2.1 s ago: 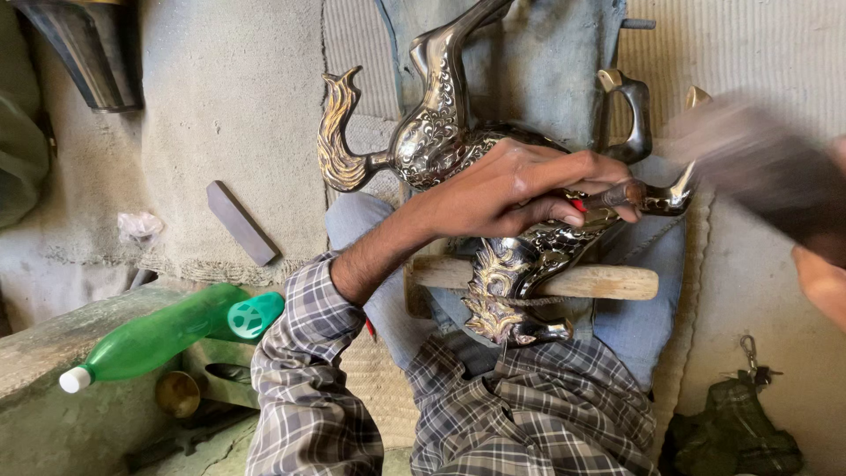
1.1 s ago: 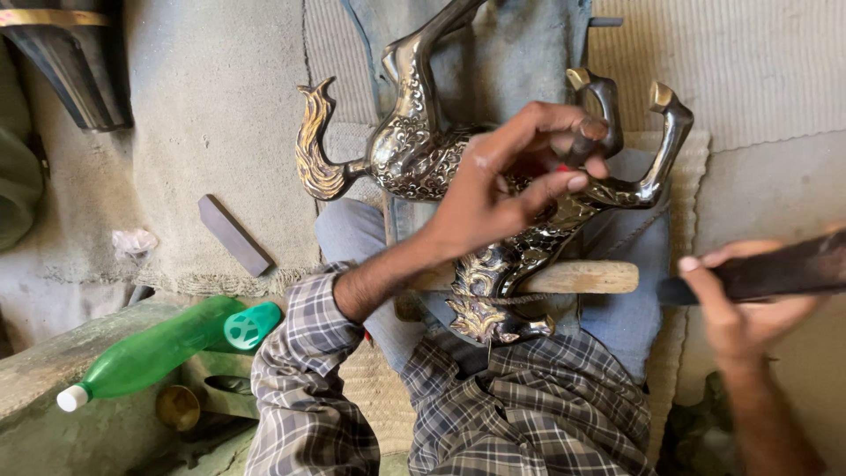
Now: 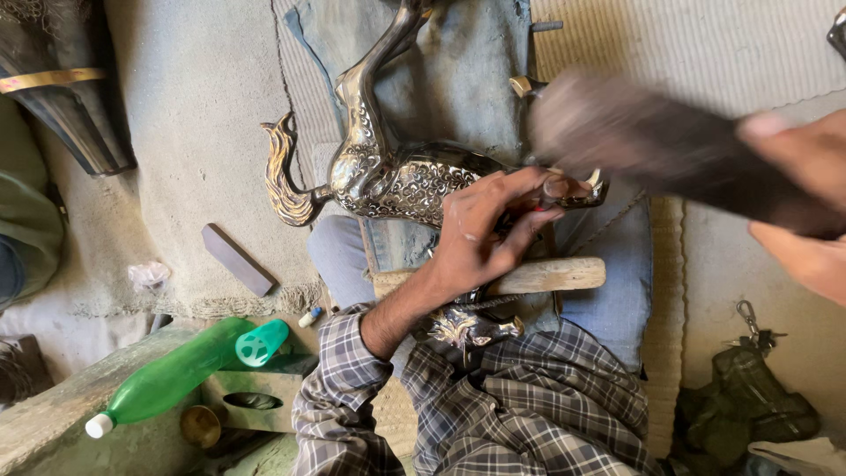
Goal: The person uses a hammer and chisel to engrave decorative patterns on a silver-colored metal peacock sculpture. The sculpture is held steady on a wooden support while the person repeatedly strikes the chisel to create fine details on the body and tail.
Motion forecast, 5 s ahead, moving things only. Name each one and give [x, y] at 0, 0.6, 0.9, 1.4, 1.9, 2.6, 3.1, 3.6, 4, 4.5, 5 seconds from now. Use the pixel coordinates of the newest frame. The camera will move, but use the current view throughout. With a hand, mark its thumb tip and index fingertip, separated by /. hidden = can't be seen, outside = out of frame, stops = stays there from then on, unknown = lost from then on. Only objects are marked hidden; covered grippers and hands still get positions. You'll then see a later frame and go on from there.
metal chisel with red band: [550, 196] [534, 198] [529, 194] [534, 194] hidden hidden [548, 193] [478, 192] [552, 215] [566, 244] [567, 255]
dark wooden mallet bar: [694, 156] [735, 103] [765, 81] [670, 143] [661, 167] [665, 168] [695, 136] [747, 260] [747, 288] [766, 336] [763, 376]
left hand: [543, 217]/[542, 176] [544, 213]/[535, 178] [538, 214]/[527, 176] [542, 212]/[533, 181] [541, 211]/[530, 178] [546, 209]/[537, 174] [551, 212]/[547, 172] [491, 217]/[480, 172] [542, 222]/[577, 193] [539, 235]/[609, 242] [551, 244]/[607, 263]
right hand: [741, 222]/[734, 187] [707, 168]/[703, 174] [718, 167]/[707, 172] [775, 177]/[740, 179] [761, 214]/[723, 158] [753, 194]/[699, 147] [729, 217]/[715, 149] [659, 255]/[735, 225] [658, 299]/[721, 269] [679, 317]/[782, 324] [690, 292]/[758, 307]

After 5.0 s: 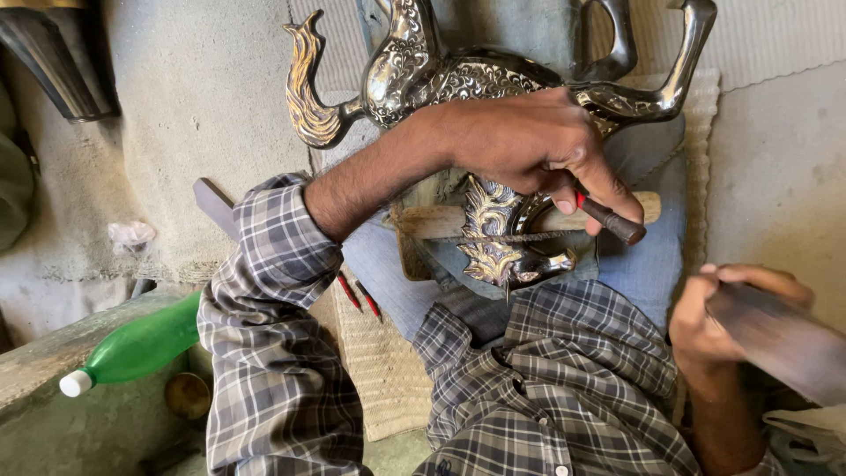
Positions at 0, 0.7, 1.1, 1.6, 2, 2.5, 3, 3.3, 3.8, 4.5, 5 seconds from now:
metal chisel with red band: [596, 210] [604, 193] [605, 193] [603, 194] [602, 197] [599, 199] [606, 167] [598, 176] [595, 183] [595, 177] [588, 165]
dark wooden mallet bar: [787, 341] [781, 267] [744, 228] [789, 239] [787, 245] [769, 245] [772, 256] [742, 200] [776, 285] [716, 178] [774, 207]
left hand: [578, 200]/[642, 216] [576, 188]/[651, 183] [582, 189]/[652, 180] [568, 185]/[650, 183] [574, 191]/[646, 190] [568, 201]/[640, 191] [586, 170]/[650, 148] [581, 190]/[635, 154] [577, 193]/[639, 162] [573, 195]/[630, 155] [579, 186]/[619, 136]
right hand: [708, 262]/[787, 269] [712, 248]/[787, 258] [721, 239]/[779, 241] [719, 241]/[794, 221] [721, 240]/[753, 228] [731, 243]/[767, 234] [682, 251]/[747, 230] [656, 252]/[737, 223] [704, 262]/[821, 248] [670, 242]/[744, 200] [698, 244]/[809, 225]

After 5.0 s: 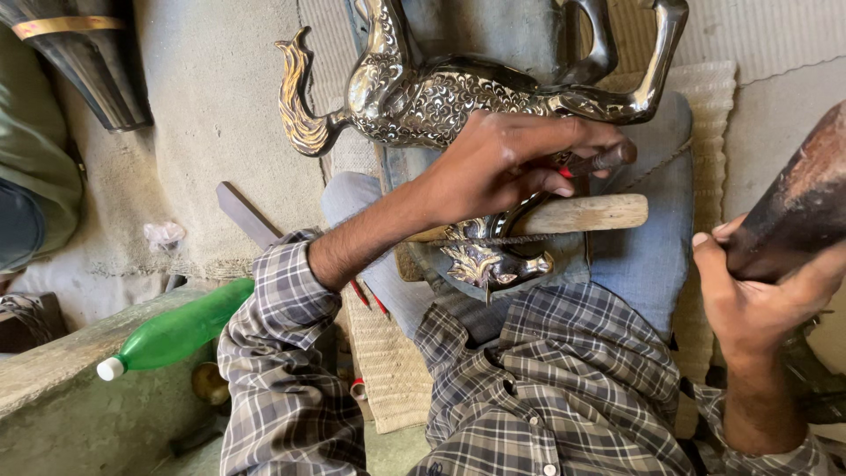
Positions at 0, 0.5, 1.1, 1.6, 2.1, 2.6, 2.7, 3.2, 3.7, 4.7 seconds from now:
metal chisel with red band: [586, 165] [587, 163] [592, 164] [595, 168] [595, 172] [592, 172] [583, 159] [579, 166] [583, 166] [566, 161]
dark wooden mallet bar: [800, 205] [719, 163] [707, 158] [746, 153] [791, 145] [698, 172] [761, 168] [781, 221] [728, 152] [811, 197]
left hand: [578, 187]/[616, 135] [576, 186]/[617, 136] [580, 183]/[618, 144] [582, 187]/[617, 142] [583, 188]/[622, 145] [582, 187]/[625, 146] [579, 181]/[611, 137] [568, 186]/[597, 135] [566, 184]/[600, 139] [557, 185]/[573, 136]
right hand: [717, 243]/[837, 225] [721, 215]/[764, 182] [728, 221]/[808, 139] [728, 217]/[766, 157] [723, 224]/[769, 173] [713, 230]/[758, 180] [700, 230]/[773, 176] [712, 230]/[786, 196] [728, 231]/[751, 204] [743, 209]/[760, 213]

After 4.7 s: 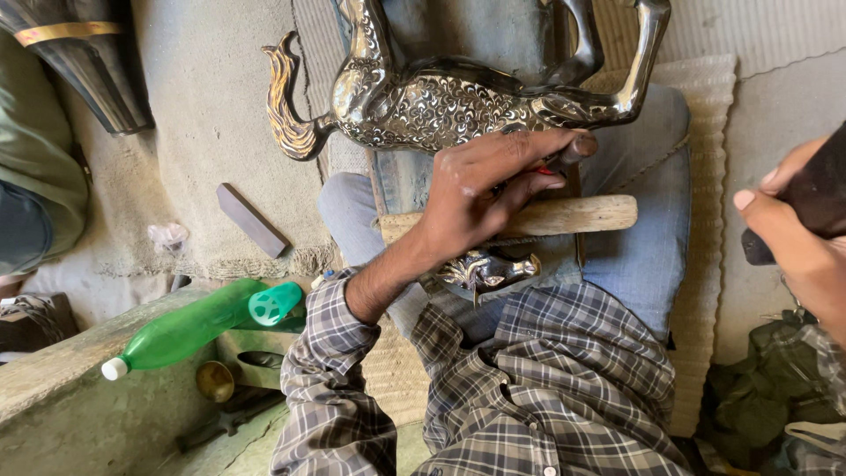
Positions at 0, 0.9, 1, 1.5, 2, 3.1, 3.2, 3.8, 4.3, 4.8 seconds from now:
metal chisel with red band: [559, 160] [569, 160] [570, 160] [573, 161] [567, 166] [545, 155] [546, 152] [557, 149] [547, 160] [537, 161]
dark wooden mallet bar: [817, 192] [710, 139] [777, 108] [723, 136] [697, 156] [824, 141] [808, 132] [766, 119] [754, 103] [674, 148]
left hand: [551, 184]/[565, 136] [553, 178]/[578, 145] [552, 179]/[577, 147] [544, 181]/[574, 147] [553, 177]/[581, 142] [531, 168]/[546, 138] [534, 166]/[547, 134] [540, 165]/[557, 127] [540, 169]/[547, 146] [532, 167]/[542, 143]
right hand: [747, 205]/[764, 209] [748, 200]/[761, 119] [749, 202]/[752, 124] [749, 197]/[747, 158] [745, 215]/[768, 145] [746, 215]/[775, 188] [761, 211]/[779, 187] [753, 209]/[768, 182] [774, 189]/[778, 162] [757, 201]/[763, 130]

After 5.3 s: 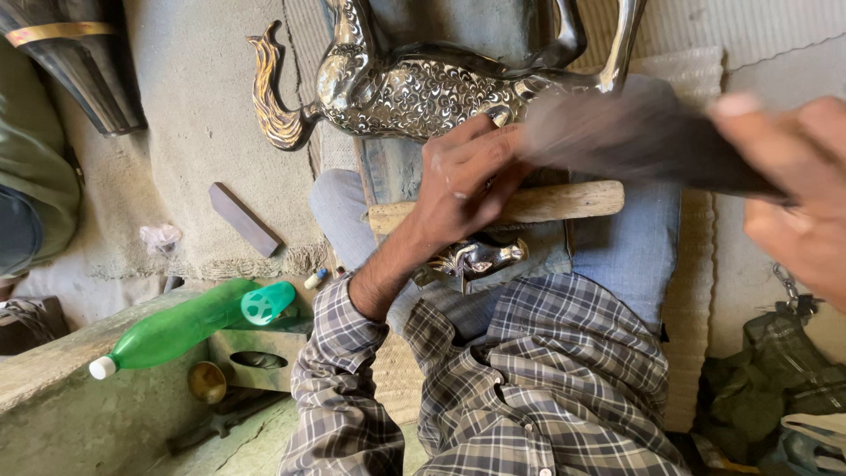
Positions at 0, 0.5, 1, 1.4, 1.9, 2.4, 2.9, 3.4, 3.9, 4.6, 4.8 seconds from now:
metal chisel with red band: [541, 151] [555, 147] [537, 148] [508, 113] [572, 126] [577, 134] [574, 140] [580, 134] [575, 135] [591, 132] [594, 134]
dark wooden mallet bar: [654, 139] [735, 108] [678, 138] [758, 210] [793, 171] [774, 149] [692, 155] [802, 219] [700, 141] [808, 127] [809, 124]
left hand: [527, 158]/[542, 134] [533, 160]/[551, 135] [536, 151]/[547, 125] [521, 133]/[517, 88] [560, 143]/[593, 96] [561, 149]/[597, 110] [560, 149]/[597, 121] [566, 150]/[594, 116] [564, 148]/[596, 117] [571, 150]/[605, 114] [570, 154]/[604, 117]
right hand: [759, 188]/[758, 106] [769, 181]/[761, 105] [753, 184]/[766, 115] [664, 218]/[751, 189] [713, 227]/[793, 196] [743, 231]/[763, 223] [747, 215]/[776, 177] [758, 224]/[769, 217] [746, 202]/[762, 173] [741, 188]/[758, 184] [748, 189]/[765, 186]

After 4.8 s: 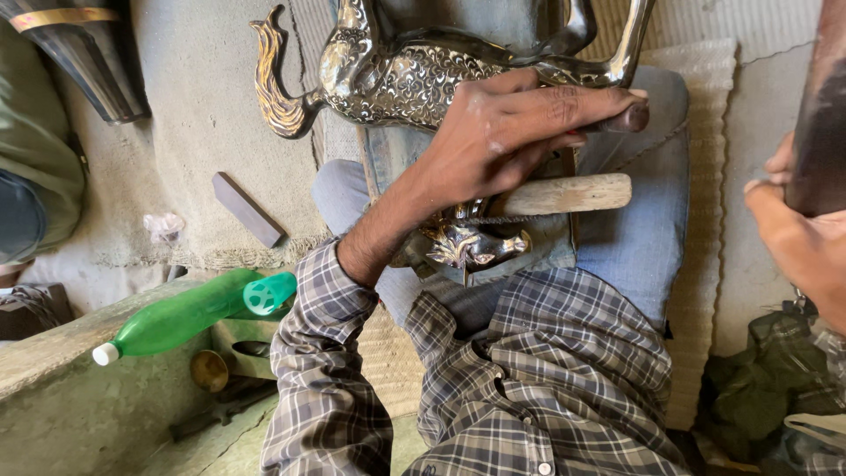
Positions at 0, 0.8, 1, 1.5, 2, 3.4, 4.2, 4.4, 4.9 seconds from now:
metal chisel with red band: [601, 126] [618, 145] [611, 168] [601, 177] [598, 177] [599, 183] [602, 175] [603, 174] [541, 107]
dark wooden mallet bar: [823, 119] [765, 237] [765, 270] [777, 287] [680, 210] [727, 247] [685, 208] [773, 249] [764, 215]
left hand: [577, 146]/[613, 109] [598, 145]/[674, 125] [583, 182]/[659, 176] [575, 188]/[644, 188] [568, 189]/[624, 189] [574, 192]/[635, 194] [585, 186]/[641, 182] [581, 185]/[633, 185] [548, 128]/[568, 63]
right hand: [758, 185]/[776, 183] [675, 234]/[777, 203] [690, 233]/[785, 224] [725, 205]/[798, 227] [686, 174]/[734, 179] [682, 174]/[718, 181] [677, 166]/[738, 168] [691, 158]/[706, 155] [671, 209]/[744, 175]

